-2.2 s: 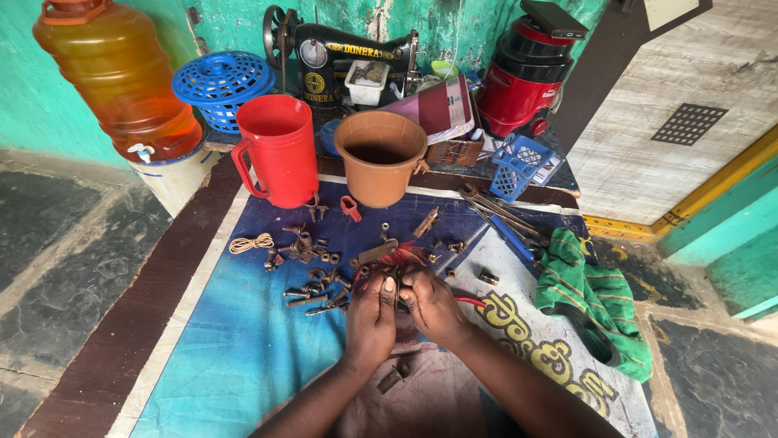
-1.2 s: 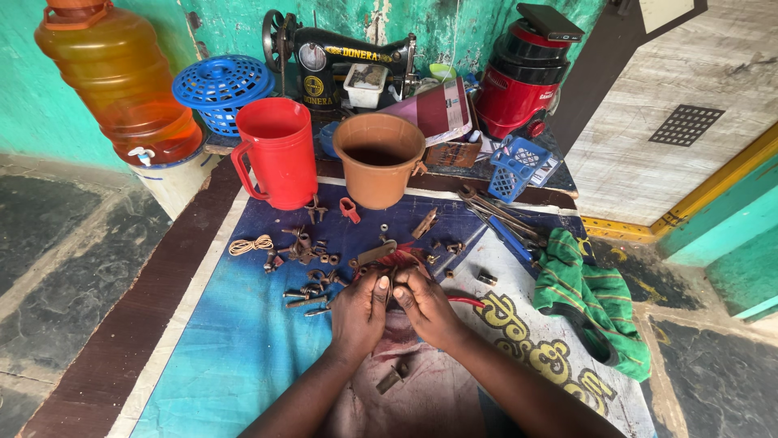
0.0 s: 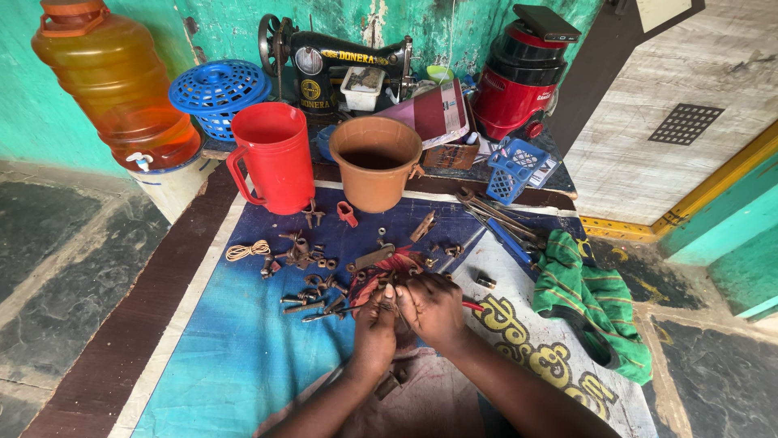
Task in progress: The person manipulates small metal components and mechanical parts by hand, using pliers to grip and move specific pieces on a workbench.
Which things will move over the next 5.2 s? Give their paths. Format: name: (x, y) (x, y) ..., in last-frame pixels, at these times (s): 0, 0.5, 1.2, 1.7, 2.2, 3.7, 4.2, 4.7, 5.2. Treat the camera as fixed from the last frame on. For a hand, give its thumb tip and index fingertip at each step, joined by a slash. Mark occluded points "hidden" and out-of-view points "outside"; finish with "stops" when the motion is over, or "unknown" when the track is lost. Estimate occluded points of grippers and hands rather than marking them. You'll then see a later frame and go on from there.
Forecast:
small rusty metal bracket with bolt: (395, 294) (399, 291) (395, 305) (395, 289) (393, 299) (386, 282) stops
left hand: (389, 291)/(404, 298) (397, 293)/(400, 289) (392, 302)/(394, 321) (392, 290)/(388, 287) (393, 295)/(393, 314) (379, 279)/(378, 281) (385, 282)/(378, 276) (380, 280)/(373, 276) (381, 278)/(381, 281)
right hand: (400, 286)/(405, 288) (400, 274)/(408, 292) (397, 294)/(398, 291) (399, 275)/(410, 297) (392, 293)/(403, 288) (393, 280)/(391, 272) (395, 278)/(397, 272) (392, 284)/(394, 274) (389, 291)/(392, 285)

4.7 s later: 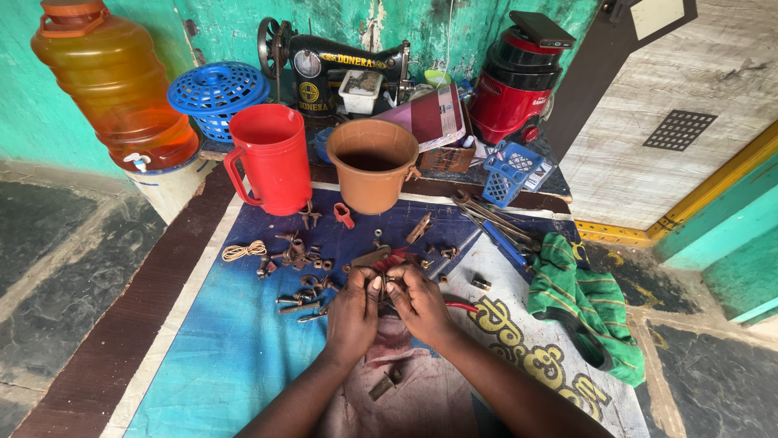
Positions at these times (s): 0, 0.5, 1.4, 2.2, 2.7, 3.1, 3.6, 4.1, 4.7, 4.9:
left hand: (378, 281)/(371, 278) (379, 279)/(379, 282) (380, 281)/(373, 285) (377, 280)/(375, 282) (378, 282)/(376, 293) (379, 282)/(375, 286) (384, 287)/(379, 283) (383, 284)/(390, 291) (375, 280)/(382, 300) (382, 283)/(381, 300)

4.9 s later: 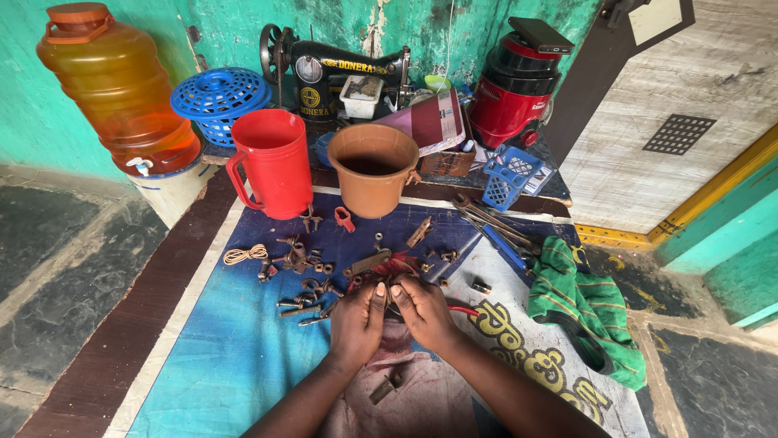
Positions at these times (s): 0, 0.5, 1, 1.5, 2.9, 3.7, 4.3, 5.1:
left hand: (382, 286)/(382, 303) (376, 283)/(376, 300) (378, 284)/(379, 299) (381, 286)/(378, 288) (371, 278)/(376, 294) stops
right hand: (393, 288)/(392, 292) (389, 294)/(392, 285) (388, 293)/(391, 285) (392, 291)/(392, 287) (383, 293)/(388, 285) (384, 298)/(387, 283) stops

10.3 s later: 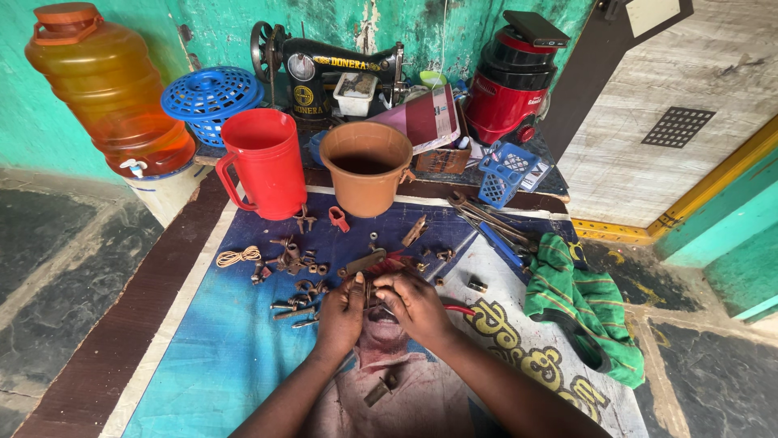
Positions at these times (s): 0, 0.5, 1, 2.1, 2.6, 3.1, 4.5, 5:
small rusty nut: hidden hidden hidden hidden (379, 290) (384, 278) (349, 272) (346, 274)
left hand: (360, 277)/(370, 293) (362, 277)/(368, 298) (360, 276)/(368, 295) (349, 274)/(359, 293) (357, 275)/(367, 299) (373, 285)/(367, 281) (400, 329)/(401, 322) (397, 336)/(400, 325)
right hand: (377, 295)/(379, 283) (378, 292)/(378, 284) (375, 294)/(376, 287) (385, 289)/(389, 279) (384, 292)/(385, 276) (388, 288)/(386, 280) (347, 274)/(341, 266) (311, 269)/(315, 262)

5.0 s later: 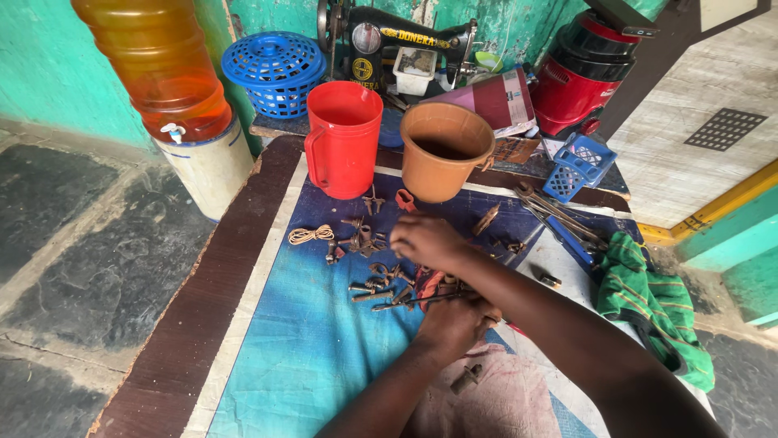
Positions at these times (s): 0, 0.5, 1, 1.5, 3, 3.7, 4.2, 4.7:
small rusty metal bracket with bolt: hidden (494, 301) (507, 304) (506, 302) (477, 292) (456, 271) (462, 279) (468, 286)
left hand: (490, 326)/(492, 316) (484, 307)/(485, 299) (496, 313)/(496, 306) (498, 305)/(497, 297) (480, 288)/(484, 284) (447, 262)/(453, 260) (452, 273)/(458, 270) (460, 280)/(466, 277)
right hand: (396, 252)/(399, 245) (506, 298)/(506, 291) (512, 296)/(509, 289) (516, 302)/(512, 292) (528, 288)/(519, 280) (510, 319)/(504, 312) (482, 286)/(478, 277) (482, 276)/(478, 264)

